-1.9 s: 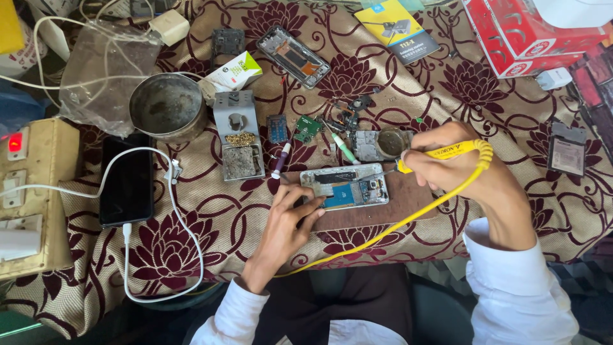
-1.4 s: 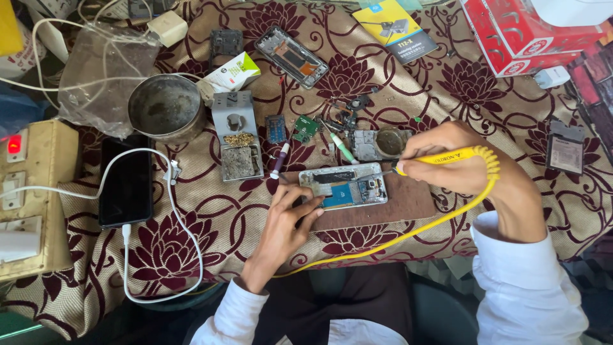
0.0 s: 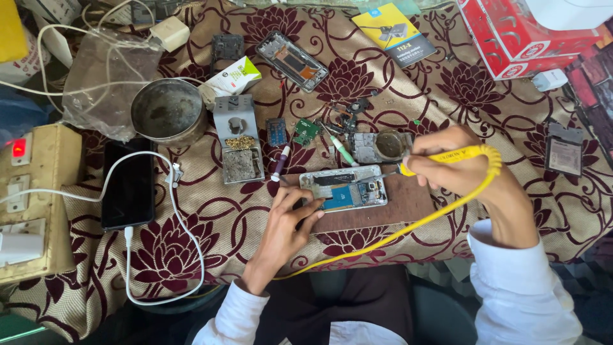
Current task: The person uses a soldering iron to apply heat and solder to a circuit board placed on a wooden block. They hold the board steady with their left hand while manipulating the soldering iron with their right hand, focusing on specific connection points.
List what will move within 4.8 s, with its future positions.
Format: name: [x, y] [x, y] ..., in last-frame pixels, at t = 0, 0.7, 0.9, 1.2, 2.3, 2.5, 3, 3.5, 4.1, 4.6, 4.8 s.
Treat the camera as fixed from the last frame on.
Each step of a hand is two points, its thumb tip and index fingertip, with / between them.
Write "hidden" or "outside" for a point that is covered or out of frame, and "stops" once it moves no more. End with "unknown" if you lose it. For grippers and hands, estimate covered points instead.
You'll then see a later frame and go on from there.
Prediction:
yellow soldering iron: [429, 163] [453, 199] [452, 200] [442, 221] [439, 225] [439, 227] [440, 222] stops
right hand: [410, 166]/[412, 175] [441, 201]/[439, 186] [439, 207]/[439, 185] [428, 224]/[426, 207] [431, 218]/[430, 217] [429, 225]/[427, 214] [431, 216]/[435, 229] [427, 222]/[426, 220] [430, 218]/[434, 225] [427, 219]/[429, 221] [428, 219]/[430, 222]

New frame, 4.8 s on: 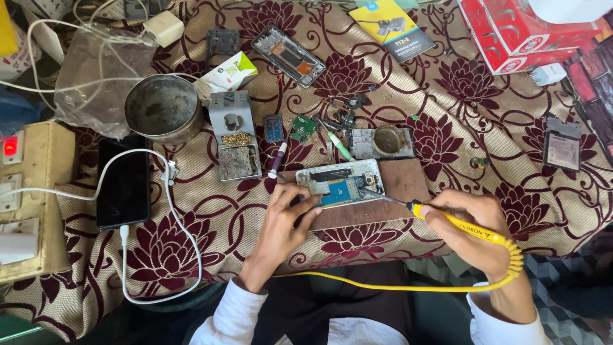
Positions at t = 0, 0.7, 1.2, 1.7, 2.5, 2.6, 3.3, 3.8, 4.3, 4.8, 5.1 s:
yellow soldering iron: [439, 218] [438, 217] [439, 217] [438, 217] [440, 212] [441, 212] [439, 219] [439, 217] [440, 226] stops
right hand: [427, 214]/[429, 217] [425, 215]/[427, 217] [428, 215]/[429, 215] [427, 214]/[429, 219] [437, 208]/[433, 218] [435, 208]/[433, 219] [426, 217]/[426, 214] [427, 216]/[426, 216] [431, 221]/[430, 222] [427, 225]/[430, 224] [433, 221]/[433, 220]

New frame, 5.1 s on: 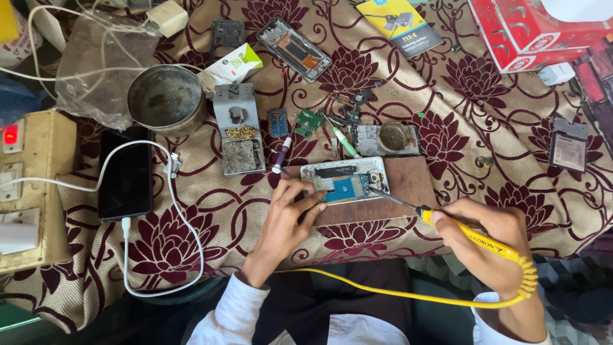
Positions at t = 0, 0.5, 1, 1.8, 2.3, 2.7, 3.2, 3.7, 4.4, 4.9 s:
right hand: [440, 219]/[440, 218] [435, 220]/[437, 225] [436, 208]/[436, 222] [436, 212]/[441, 221] [435, 230]/[431, 208] [442, 228]/[439, 208] [438, 224]/[434, 210] [434, 214]/[434, 219] stops

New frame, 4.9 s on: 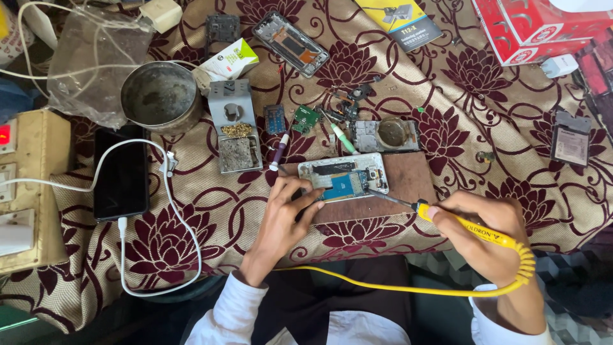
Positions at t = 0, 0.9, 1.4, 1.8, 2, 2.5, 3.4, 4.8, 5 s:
right hand: [436, 214]/[438, 217] [424, 222]/[425, 224] [431, 211]/[432, 216] [434, 215]/[435, 215] [438, 214]/[437, 210] [440, 202]/[440, 215] [441, 206]/[444, 218] [431, 214]/[430, 210] [430, 216]/[429, 212]

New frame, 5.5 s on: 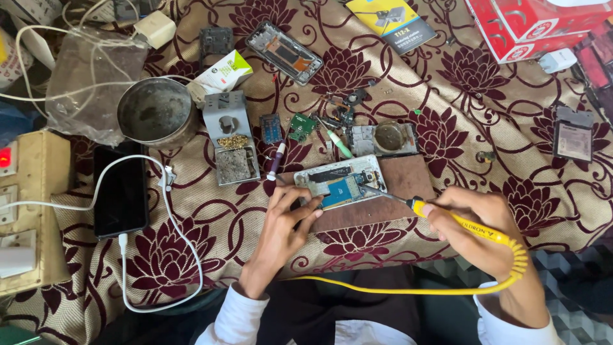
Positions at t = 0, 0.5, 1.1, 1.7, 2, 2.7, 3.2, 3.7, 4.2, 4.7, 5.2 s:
right hand: [434, 217]/[433, 219] [431, 219]/[429, 218] [430, 208]/[436, 218] [428, 221]/[427, 220] [426, 226]/[425, 226] [428, 219]/[424, 216] [433, 210]/[431, 212] [431, 214]/[429, 212] [432, 215]/[428, 207] [432, 208]/[430, 211] [431, 216]/[426, 208]

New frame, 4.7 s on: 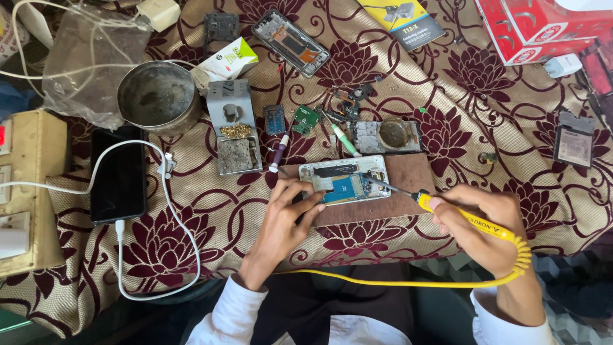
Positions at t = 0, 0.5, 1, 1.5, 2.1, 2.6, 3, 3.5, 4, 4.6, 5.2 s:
right hand: [437, 206]/[435, 209] [435, 214]/[430, 206] [436, 208]/[434, 213] [431, 216]/[428, 204] [432, 216]/[429, 206] [433, 209]/[434, 216] [431, 214]/[427, 208] [432, 210]/[434, 213] [429, 211]/[428, 209] [424, 217]/[424, 207] [427, 213]/[429, 216]

